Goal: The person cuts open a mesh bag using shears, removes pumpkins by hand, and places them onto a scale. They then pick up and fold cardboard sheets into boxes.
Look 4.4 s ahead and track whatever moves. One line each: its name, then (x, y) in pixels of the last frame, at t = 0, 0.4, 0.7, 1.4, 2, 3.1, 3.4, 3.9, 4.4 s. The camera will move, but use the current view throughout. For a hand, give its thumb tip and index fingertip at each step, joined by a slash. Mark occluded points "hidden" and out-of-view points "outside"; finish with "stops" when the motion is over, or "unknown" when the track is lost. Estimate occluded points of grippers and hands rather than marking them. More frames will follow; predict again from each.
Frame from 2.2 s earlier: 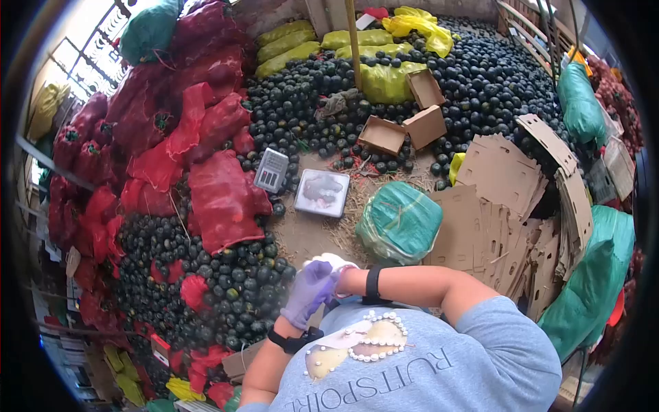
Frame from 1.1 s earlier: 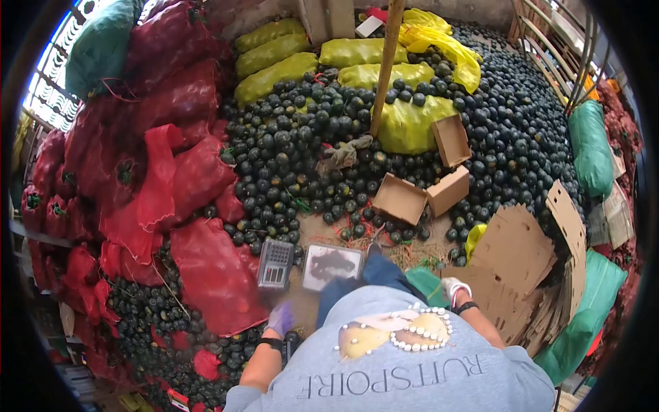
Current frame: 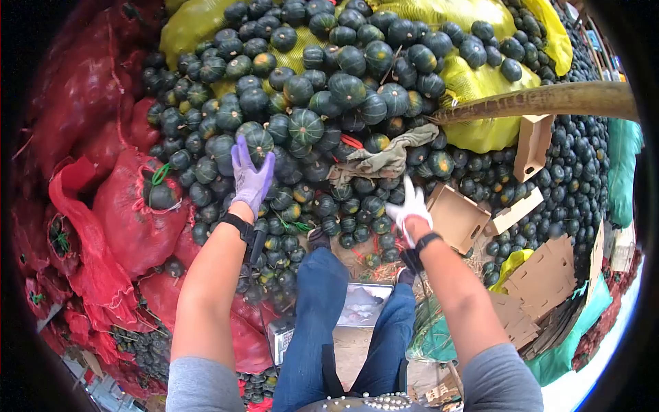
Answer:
grey-beige rag: (381, 158) (379, 180) (420, 253) hidden hidden outside outside (231, 366) (231, 366)
small green pumpkin: (257, 144) (266, 171) (249, 260) outside outside hidden hidden hidden hidden
left hand: (272, 157)/(237, 136) (272, 167)/(254, 163) (219, 262)/(222, 230) outside outside outside outside outside outside
right hand: (390, 208)/(409, 177) (385, 199)/(391, 195) (444, 272)/(444, 266) (419, 378)/(417, 366) outside outside outside unknown

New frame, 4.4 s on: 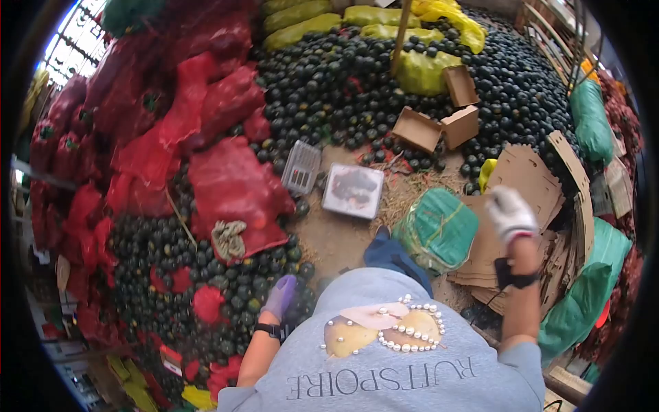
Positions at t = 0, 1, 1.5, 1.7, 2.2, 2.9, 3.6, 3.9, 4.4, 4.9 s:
red-handled shears: (391, 163) (391, 163) (391, 163) (391, 163) (391, 163) (391, 163) (391, 163) (391, 163) (399, 167) (436, 130)
folded cardboard box: (418, 129) (418, 129) (418, 129) (418, 129) (418, 129) (407, 144) (454, 165) stops
folded cardboard box: (460, 127) (460, 127) (460, 127) (460, 127) (462, 130) (446, 88) (505, 176) stops
folded cardboard box: (460, 84) (460, 84) (460, 84) (460, 84) (460, 84) (472, 103) (479, 196) stops
left hand: (291, 278)/(291, 281) (334, 150)/(334, 157) (335, 26)/(329, 31) (333, 14)/(330, 18) (403, 117)/(389, 115) (394, 125)/(393, 126) (432, 115)/(430, 115) (411, 120)/(409, 119) (407, 114)/(406, 114) (413, 118)/(414, 109)
right hand: (489, 204)/(492, 194) (474, 188)/(474, 193) (471, 115)/(470, 118) (462, 132)/(462, 136) (453, 119)/(453, 121) (449, 90)/(454, 87) (473, 143)/(476, 140) (402, 157)/(399, 155) (401, 168)/(397, 167) (436, 127)/(435, 133)

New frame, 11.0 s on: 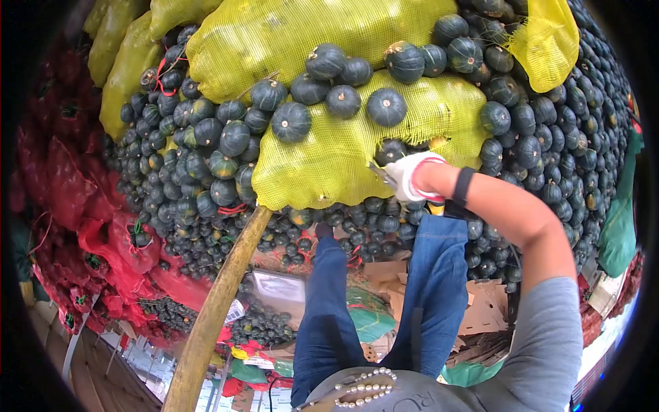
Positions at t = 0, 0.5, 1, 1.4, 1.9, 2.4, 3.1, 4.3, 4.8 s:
yellow mesh bag: (360, 142) (360, 142) (360, 142) (360, 142) (366, 140) (366, 138) (358, 138) (343, 140) (339, 147)
red-handled shears: hidden hidden (361, 236) (472, 232) (435, 190) (441, 236) (427, 207) (364, 173) (334, 182)

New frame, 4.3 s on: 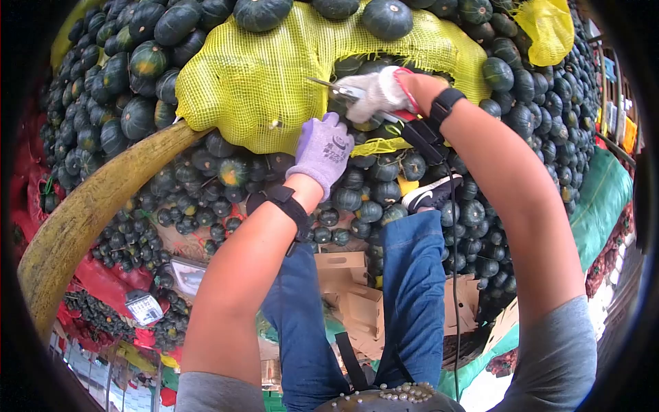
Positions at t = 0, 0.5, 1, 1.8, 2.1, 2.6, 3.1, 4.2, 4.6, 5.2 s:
yellow mesh bag: (309, 77) (302, 84) (318, 77) (344, 79) (355, 75) (340, 76) (343, 67) (333, 93) (314, 108) (336, 77)
red-handled shears: (348, 91) (302, 95) (410, 84) (447, 97) (438, 80) (493, 168) (459, 81) (470, 77) (460, 82) (471, 80)
left hand: (336, 151)/(335, 151) (334, 186)/(334, 181) (331, 196)/(319, 165) (340, 189)/(325, 151) (327, 194)/(320, 180) (325, 201)/(322, 168) (326, 200)/(321, 164) (290, 327)/(277, 287) outside (305, 22)/(313, 54)
right hand: (352, 124)/(340, 104) (319, 125)/(310, 106) (412, 72)/(401, 72) (472, 86)/(467, 92) (469, 69)/(456, 70) (510, 152)/(506, 155) (479, 74)/(471, 74) (471, 50)/(465, 53) (462, 57)/(457, 57) (477, 54)/(471, 55)

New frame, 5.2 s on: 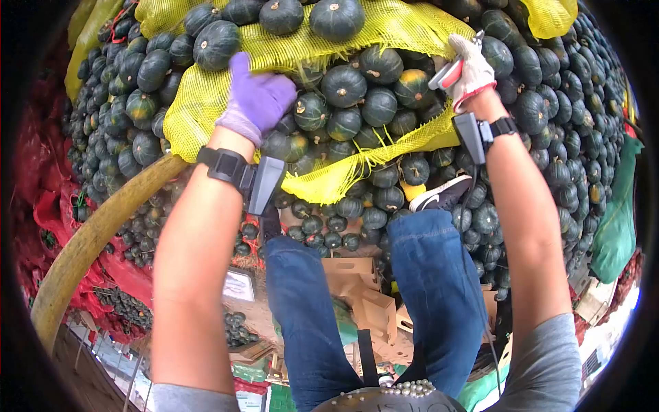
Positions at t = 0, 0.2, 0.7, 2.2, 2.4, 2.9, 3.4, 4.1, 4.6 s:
yellow mesh bag: (314, 88) (328, 73) (322, 73) (303, 144) (316, 197) (369, 147) (381, 121) (308, 333) (339, 270)
red-handled shears: (453, 68) (450, 63) (450, 78) (464, 155) (459, 281) (386, 264) (478, 122) outside (403, 398)
left hand: (248, 49)/(277, 72) (208, 33)/(245, 35) (256, 55)/(258, 50) (274, 222)/(273, 201) (245, 288)/(258, 271) (292, 181)/(257, 130) (388, 159)/(379, 153) (249, 378)/(253, 370) (326, 240)/(372, 176)
right hand: (454, 34)/(449, 37) (454, 28)/(444, 36) (449, 47)/(447, 53) (478, 123)/(475, 119) (456, 270)/(451, 249) (370, 260)/(378, 257) (470, 121)/(474, 122) outside outside/(382, 388)

